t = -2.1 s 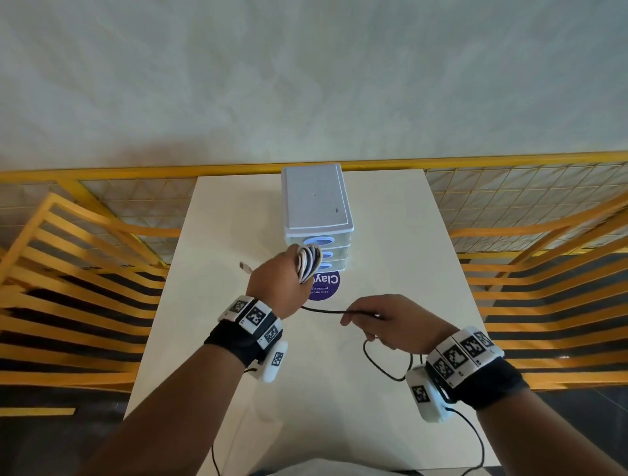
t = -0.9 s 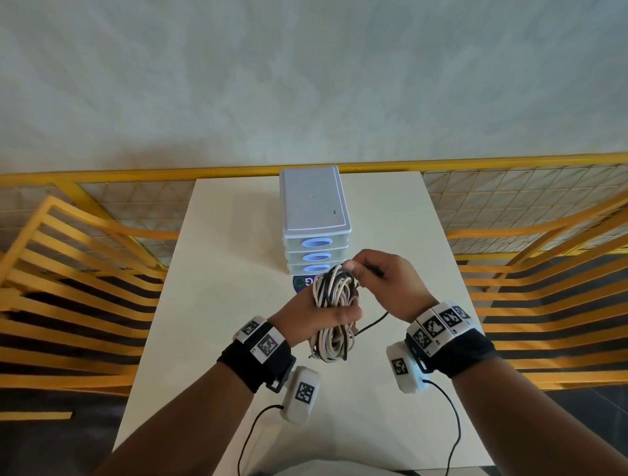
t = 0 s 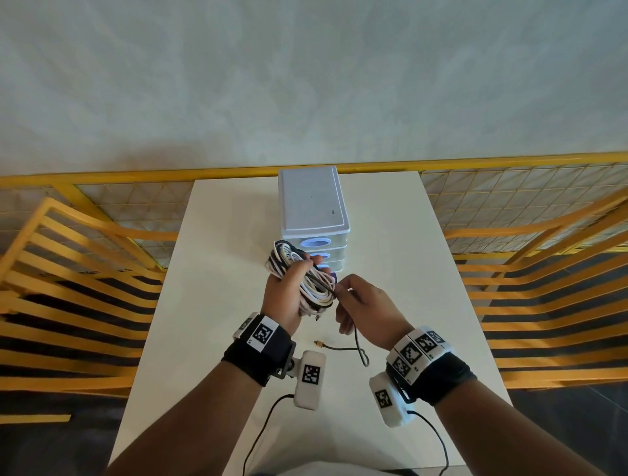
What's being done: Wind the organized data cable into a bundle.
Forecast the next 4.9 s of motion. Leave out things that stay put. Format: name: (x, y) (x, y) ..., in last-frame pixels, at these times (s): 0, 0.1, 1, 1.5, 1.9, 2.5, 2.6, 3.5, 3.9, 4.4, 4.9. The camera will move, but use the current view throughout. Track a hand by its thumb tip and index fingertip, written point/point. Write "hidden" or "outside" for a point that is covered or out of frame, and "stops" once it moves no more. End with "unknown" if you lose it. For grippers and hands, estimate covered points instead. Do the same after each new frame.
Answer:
bundle of black and white data cables: (303, 278) (298, 274) (313, 286) (324, 298) (296, 269) (285, 252) (307, 270) (319, 306) (327, 305) (305, 265) (301, 264)
left hand: (311, 266)/(321, 263) (311, 261)/(319, 262) (326, 286)/(329, 285) (336, 301)/(349, 299) (310, 263)/(308, 251) (297, 262)/(286, 241) (313, 288)/(315, 257) (347, 302)/(343, 297) (344, 306)/(354, 298) (314, 256)/(330, 241) (307, 257)/(325, 242)
right hand: (337, 285)/(338, 300) (336, 286)/(337, 308) (346, 268)/(335, 267) (349, 272)/(344, 274) (339, 292)/(336, 317) (329, 330)/(322, 337) (332, 323)/(326, 329) (334, 270)/(337, 263) (344, 261)/(351, 260) (346, 275)/(336, 282) (328, 278)/(322, 285)

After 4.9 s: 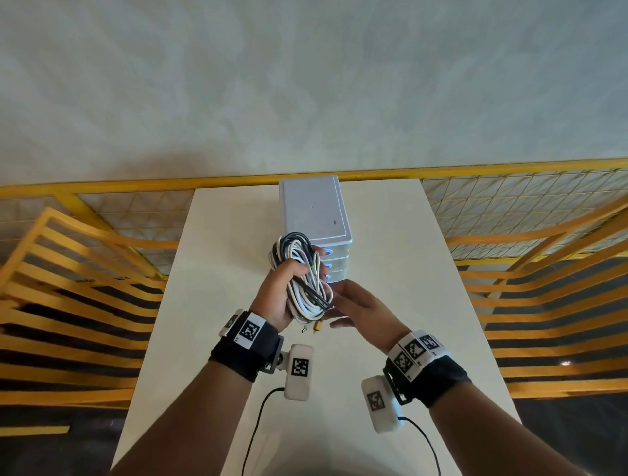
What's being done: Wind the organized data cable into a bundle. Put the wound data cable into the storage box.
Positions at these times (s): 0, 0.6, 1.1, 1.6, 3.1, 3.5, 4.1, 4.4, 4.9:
bundle of black and white data cables: (302, 278) (285, 277) (318, 275) (331, 285) (306, 251) (315, 229) (321, 228) stops
clear plastic drawer with blue handle: (336, 277) (336, 277) (336, 277) (336, 277) (336, 277) (336, 277) (318, 258) (317, 264) (322, 282)
left hand: (309, 271)/(327, 255) (287, 257)/(294, 251) (336, 266)/(334, 258) (362, 298)/(354, 286) (318, 262)/(316, 258) (307, 238)/(308, 223) (310, 235)/(313, 227) (311, 235)/(313, 227) (309, 235)/(314, 219)
right hand: (331, 291)/(324, 297) (317, 322)/(316, 314) (301, 323)/(322, 245) (315, 328)/(325, 280) (358, 296)/(344, 313) (330, 279)/(325, 275) (326, 273)/(319, 265) (323, 286)/(314, 274) (329, 325)/(321, 308)

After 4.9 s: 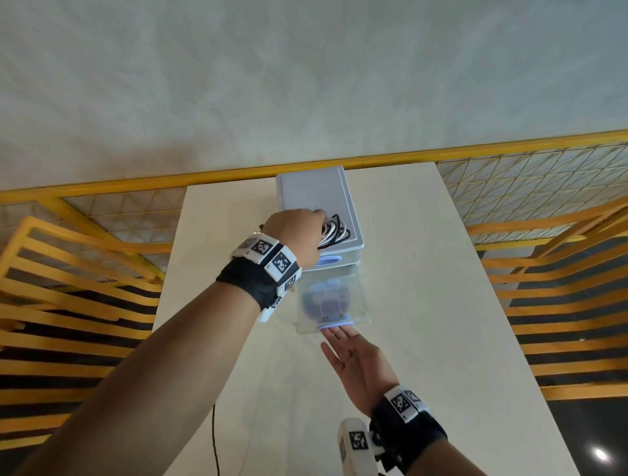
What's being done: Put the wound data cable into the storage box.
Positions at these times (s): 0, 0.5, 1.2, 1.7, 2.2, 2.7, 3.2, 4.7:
bundle of black and white data cables: (332, 232) (343, 287) (354, 287) (346, 285) (338, 276) (346, 281) (327, 278) (332, 286)
clear plastic drawer with blue handle: (331, 301) (343, 308) (357, 307) (357, 300) (361, 299) (355, 297) (359, 297) (337, 300)
left hand: (313, 242)/(318, 222) (349, 305)/(328, 297) (356, 305)/(343, 304) (353, 296)/(349, 271) (342, 302)/(333, 272) (345, 299)/(343, 272) (350, 300)/(331, 260) (303, 290)/(300, 290)
right hand: (341, 343)/(331, 323) (342, 345)/(330, 326) (344, 334)/(335, 328) (354, 314)/(337, 318) (354, 319)/(336, 316) (357, 313)/(337, 318) (357, 314)/(335, 320) (361, 308)/(342, 314)

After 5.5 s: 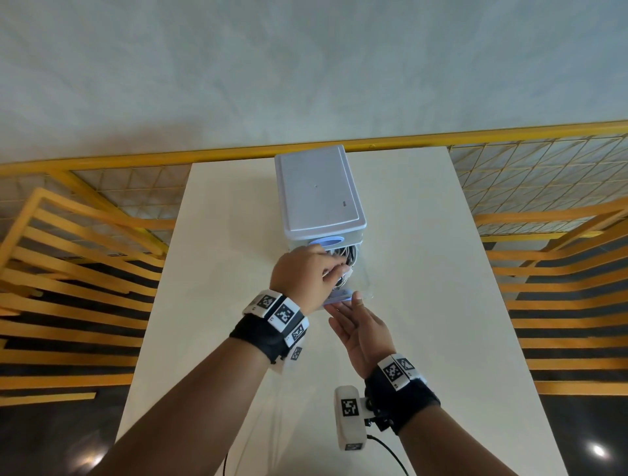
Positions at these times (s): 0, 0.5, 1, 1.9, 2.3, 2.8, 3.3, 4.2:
bundle of black and white data cables: (341, 263) (344, 261) (325, 254) (325, 254) (325, 254) (325, 254) (325, 254) hidden
clear plastic drawer with blue handle: (346, 282) (353, 280) (331, 278) (326, 260) (328, 261) (329, 259) (335, 262) (333, 255)
left hand: (342, 265)/(338, 265) (353, 280)/(356, 269) (334, 210)/(334, 189) (332, 221)/(333, 193) stops
right hand: (355, 293)/(336, 298) (355, 293)/(337, 298) (352, 287)/(335, 290) (337, 256)/(325, 262) (338, 252)/(326, 264) (333, 254)/(324, 263) (311, 265)/(317, 275) (335, 266)/(330, 254)

